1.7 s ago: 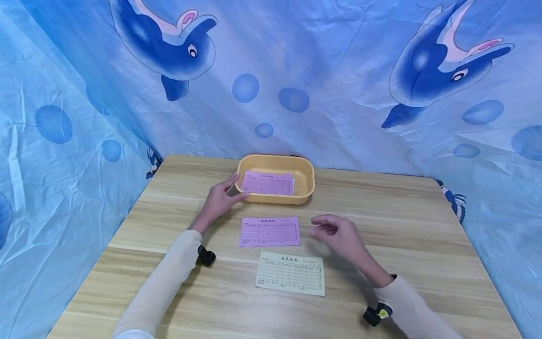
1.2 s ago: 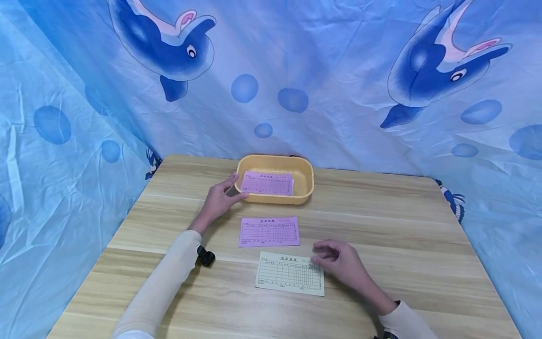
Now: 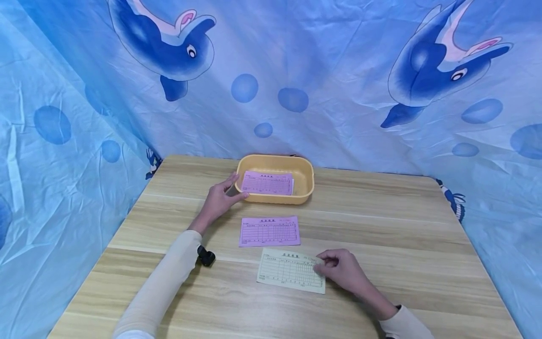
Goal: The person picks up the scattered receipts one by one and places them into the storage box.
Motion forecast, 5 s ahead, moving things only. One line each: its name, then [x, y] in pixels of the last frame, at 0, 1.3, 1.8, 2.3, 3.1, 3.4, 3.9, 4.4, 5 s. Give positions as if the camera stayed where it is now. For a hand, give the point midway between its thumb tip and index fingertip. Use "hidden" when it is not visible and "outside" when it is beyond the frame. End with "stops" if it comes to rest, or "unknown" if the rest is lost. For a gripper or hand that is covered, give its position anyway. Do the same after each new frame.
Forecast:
pale yellow-green receipt: [291, 270] [297, 247] [297, 223] [293, 202] [281, 172] [280, 169] [270, 172] [268, 178] [266, 183]
right hand: [311, 268] [315, 239] [317, 217] [314, 196] [301, 167] [298, 164] [286, 165] [281, 171] [281, 172]

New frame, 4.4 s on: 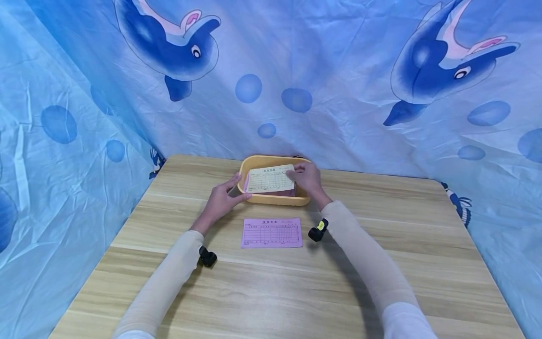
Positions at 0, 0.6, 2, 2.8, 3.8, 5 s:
purple receipt: [272, 233] [272, 233] [272, 233] [272, 233] [287, 222] [306, 212]
right hand: [284, 171] [285, 173] [298, 209] [294, 217] [293, 222] [299, 210]

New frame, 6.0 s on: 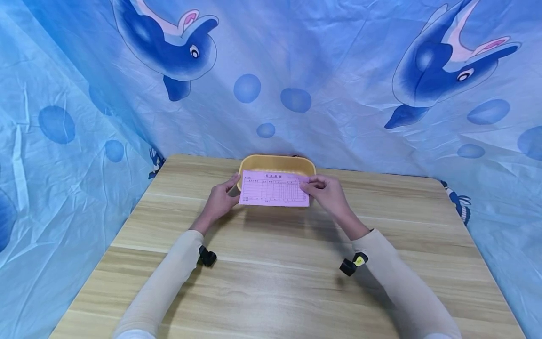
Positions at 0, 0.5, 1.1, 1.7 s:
purple receipt: [274, 189] [275, 172] [275, 172] [269, 179]
right hand: [297, 184] [296, 170] [294, 169] [286, 174]

